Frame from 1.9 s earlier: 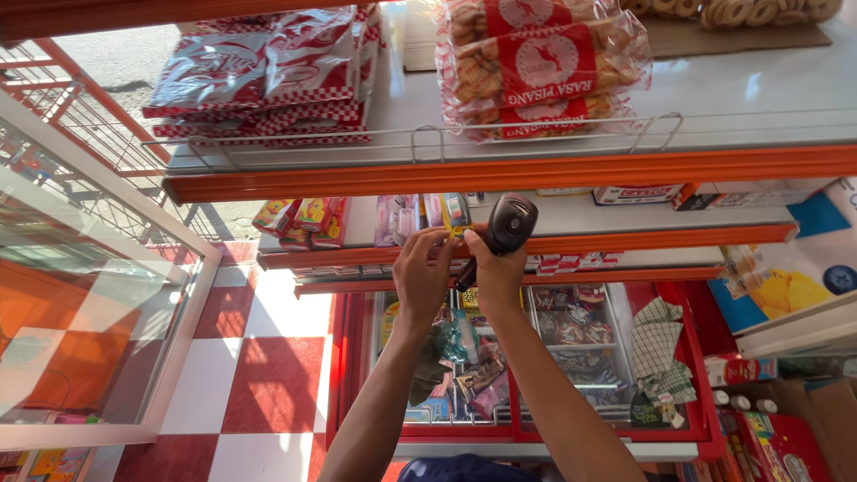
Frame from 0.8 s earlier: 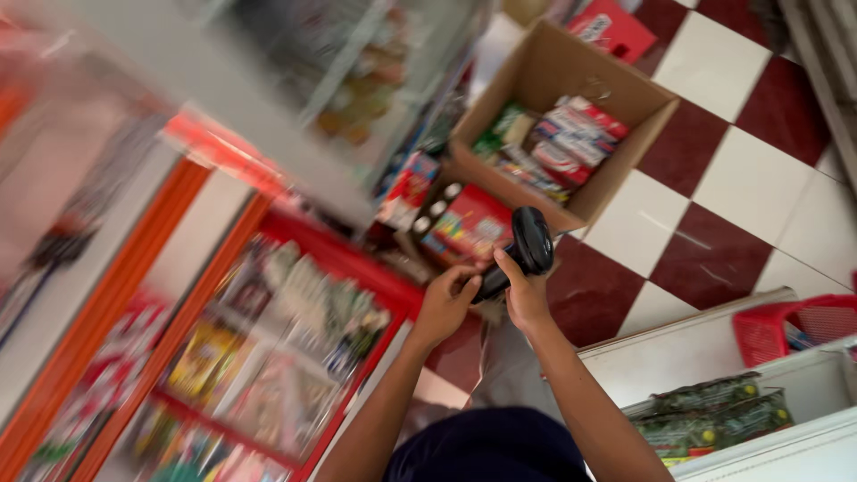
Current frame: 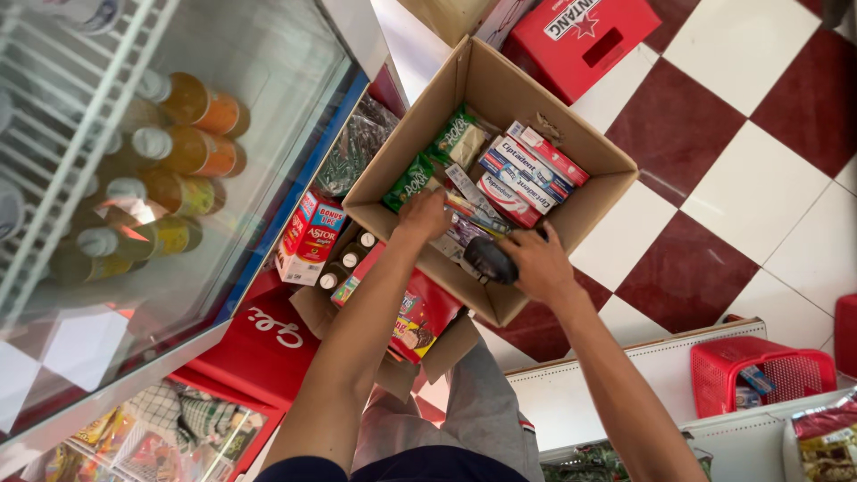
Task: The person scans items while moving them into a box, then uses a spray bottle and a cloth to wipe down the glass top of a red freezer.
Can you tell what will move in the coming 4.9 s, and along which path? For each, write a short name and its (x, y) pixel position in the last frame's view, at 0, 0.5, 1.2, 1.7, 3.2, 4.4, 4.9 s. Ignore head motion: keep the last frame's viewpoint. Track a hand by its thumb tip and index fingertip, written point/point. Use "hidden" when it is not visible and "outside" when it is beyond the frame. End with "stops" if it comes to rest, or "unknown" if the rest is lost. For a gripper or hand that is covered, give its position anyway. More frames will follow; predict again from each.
black handheld barcode scanner: (495, 258) (471, 250) (474, 254) (479, 247) (561, 177) (297, 289) (286, 309)
yellow and blue toothbrush pack: (474, 214) (474, 214) (474, 214) hidden (448, 152) (241, 302) (231, 316)
purple Ciptadent toothbrush pack: hidden hidden hidden hidden (469, 164) (202, 351) (199, 380)
purple Ciptadent toothbrush pack: hidden hidden hidden hidden (500, 154) (231, 321) (228, 347)
purple Ciptadent toothbrush pack: hidden hidden hidden hidden (511, 145) (215, 320) (210, 341)
left hand: (451, 210)/(444, 194) (439, 212)/(439, 195) (435, 225)/(442, 213) (432, 213)/(443, 209) (467, 231)/(459, 211) (286, 337)/(274, 329) (266, 344)/(251, 332)
right hand: (515, 277)/(498, 242) (492, 267)/(478, 233) (496, 272)/(485, 235) (501, 265)/(488, 227) (516, 190)/(534, 172) (278, 315)/(288, 303) (276, 331)/(282, 305)

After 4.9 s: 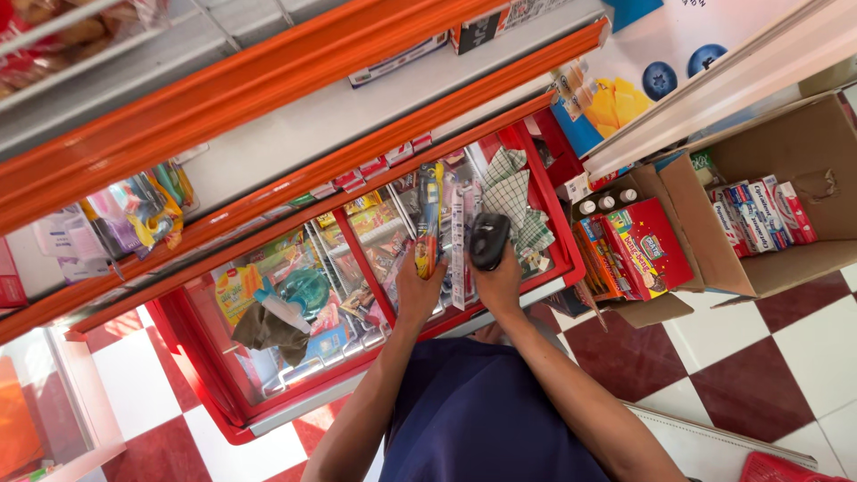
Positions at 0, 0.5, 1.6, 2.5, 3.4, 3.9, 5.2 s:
black handheld barcode scanner: (489, 242) (498, 239) (549, 248) (436, 273) (421, 270) (353, 217) (231, 189)
yellow and blue toothbrush pack: (427, 221) (441, 234) (445, 248) (413, 231) (362, 260) (286, 216) (122, 195)
purple Ciptadent toothbrush pack: (457, 244) (431, 208) stops
purple Ciptadent toothbrush pack: (466, 237) (449, 229) stops
left hand: (444, 260)/(425, 244) (440, 270)/(427, 251) (409, 241)/(412, 235) (433, 248)/(431, 224) (327, 233)/(343, 234) (334, 312)/(291, 281) (135, 245)/(116, 238)
right hand: (467, 254)/(485, 238) (475, 247)/(474, 248) (514, 247)/(529, 240) (417, 299)/(419, 303) (400, 303)/(402, 288) (329, 257)/(331, 240) (208, 223)/(206, 205)

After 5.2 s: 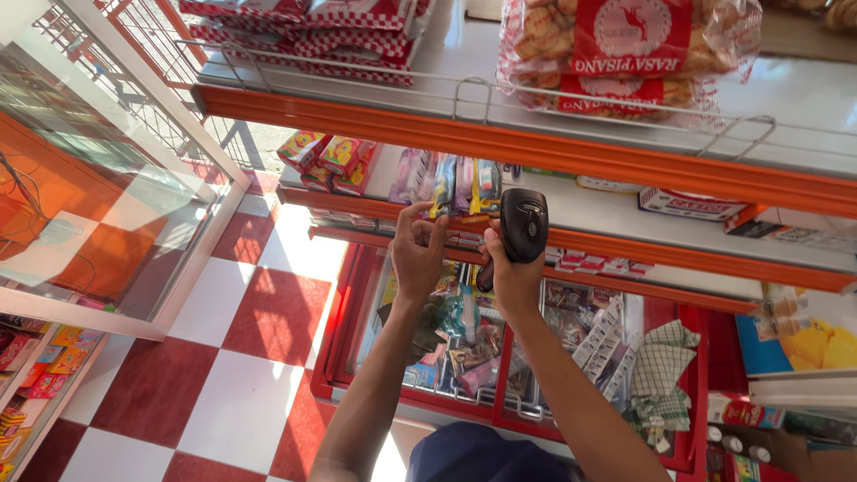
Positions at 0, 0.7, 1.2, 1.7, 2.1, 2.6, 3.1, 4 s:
black handheld barcode scanner: (522, 226) (629, 397) (615, 397) (634, 390) (611, 406) (557, 399) (525, 363) (499, 252)
purple Ciptadent toothbrush pack: (595, 337) (595, 337) (593, 348) (554, 395) (564, 432) (530, 412) (490, 360) (449, 223)
left hand: (444, 218)/(433, 206) (566, 384)/(563, 370) (559, 372)/(551, 363) (525, 351)/(530, 347) (536, 390)/(575, 404) (508, 376)/(536, 392) (487, 348)/(497, 349) (442, 308)/(434, 275)
right hand: (490, 235)/(495, 224) (601, 393)/(605, 390) (595, 401)/(594, 387) (609, 399)/(603, 388) (595, 422)/(585, 410) (539, 420)/(537, 419) (494, 384)/(497, 373) (462, 266)/(469, 261)

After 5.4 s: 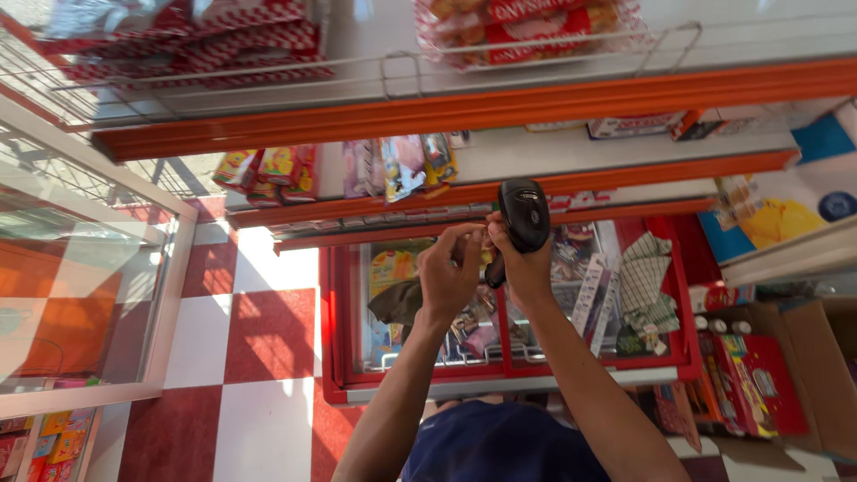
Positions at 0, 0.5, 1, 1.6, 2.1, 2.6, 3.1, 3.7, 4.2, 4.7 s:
black handheld barcode scanner: (522, 217) (609, 320) (605, 327) (621, 339) (593, 349) (646, 345) (625, 344) (602, 330) (529, 310) (473, 238)
purple Ciptadent toothbrush pack: (588, 292) (588, 292) (581, 297) (586, 316) (569, 323) (585, 331) (572, 350) (554, 341) (483, 309) (429, 231)
left hand: (476, 232)/(476, 227) (568, 327)/(561, 315) (579, 341)/(577, 328) (553, 340)/(549, 311) (558, 366)/(551, 344) (581, 331)/(573, 314) (587, 312)/(581, 305) (543, 320)/(570, 336) (493, 302)/(492, 297) (444, 310)/(412, 270)
right hand: (491, 229)/(495, 216) (585, 323)/(586, 319) (585, 338)/(584, 331) (602, 349)/(595, 340) (577, 361)/(574, 355) (621, 358)/(623, 356) (607, 362)/(601, 359) (580, 347)/(579, 341) (508, 340)/(511, 330) (444, 263)/(448, 253)

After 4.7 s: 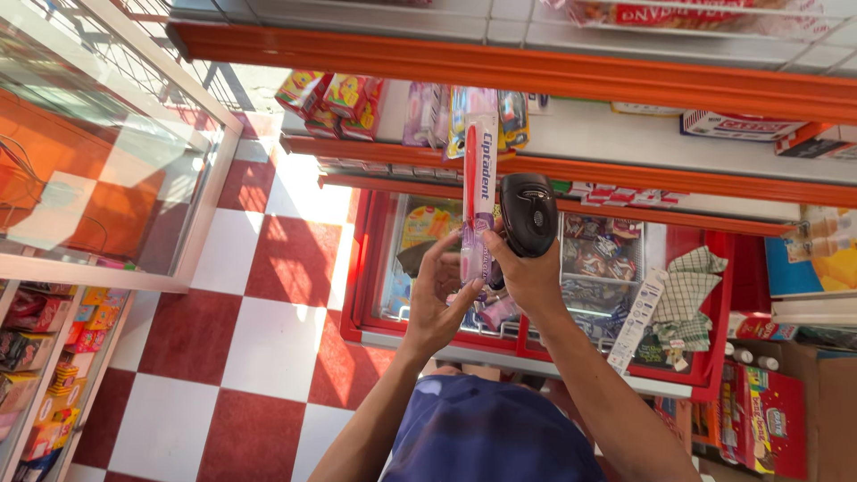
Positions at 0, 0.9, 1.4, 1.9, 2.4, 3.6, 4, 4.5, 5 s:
black handheld barcode scanner: (526, 216) (496, 179) (491, 191) (614, 295) (655, 352) (647, 338) (609, 329) (575, 314) (539, 202)
purple Ciptadent toothbrush pack: (479, 198) (438, 133) (435, 119) stops
purple Ciptadent toothbrush pack: (637, 320) (637, 320) (637, 320) (637, 320) (630, 327) (583, 325) (568, 312) (533, 282) (484, 168)
left hand: (479, 283)/(454, 234) (433, 179)/(425, 143) (416, 162)/(411, 157) (587, 291)/(584, 287) (618, 354)/(618, 326) (608, 299)/(603, 289) (590, 308)/(589, 285) (545, 263)/(522, 225) (499, 267)/(475, 215)
right hand: (489, 235)/(496, 226) (461, 192)/(468, 179) (458, 201)/(463, 187) (585, 294)/(588, 285) (632, 350)/(634, 346) (623, 350)/(617, 348) (587, 342)/(585, 342) (544, 335)/(551, 326) (500, 223)/(515, 205)

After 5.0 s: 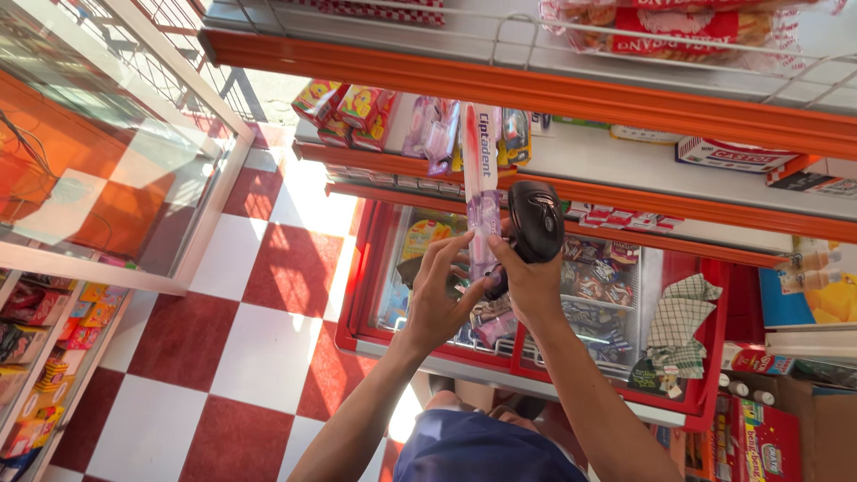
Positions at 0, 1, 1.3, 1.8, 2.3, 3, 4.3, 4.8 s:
black handheld barcode scanner: (533, 222) (511, 184) (547, 238) (707, 441) outside outside outside outside
purple Ciptadent toothbrush pack: (482, 187) (453, 142) (435, 145) (435, 145) hidden hidden hidden hidden
left hand: (490, 282)/(469, 230) (440, 153)/(437, 130) (465, 210)/(466, 207) (652, 436)/(651, 429) outside (762, 448)/(757, 442) (652, 432)/(649, 422) (637, 436)/(634, 429)
right hand: (494, 240)/(509, 224) (476, 191)/(485, 176) (513, 239)/(514, 233) (688, 430)/(682, 425) outside outside outside outside

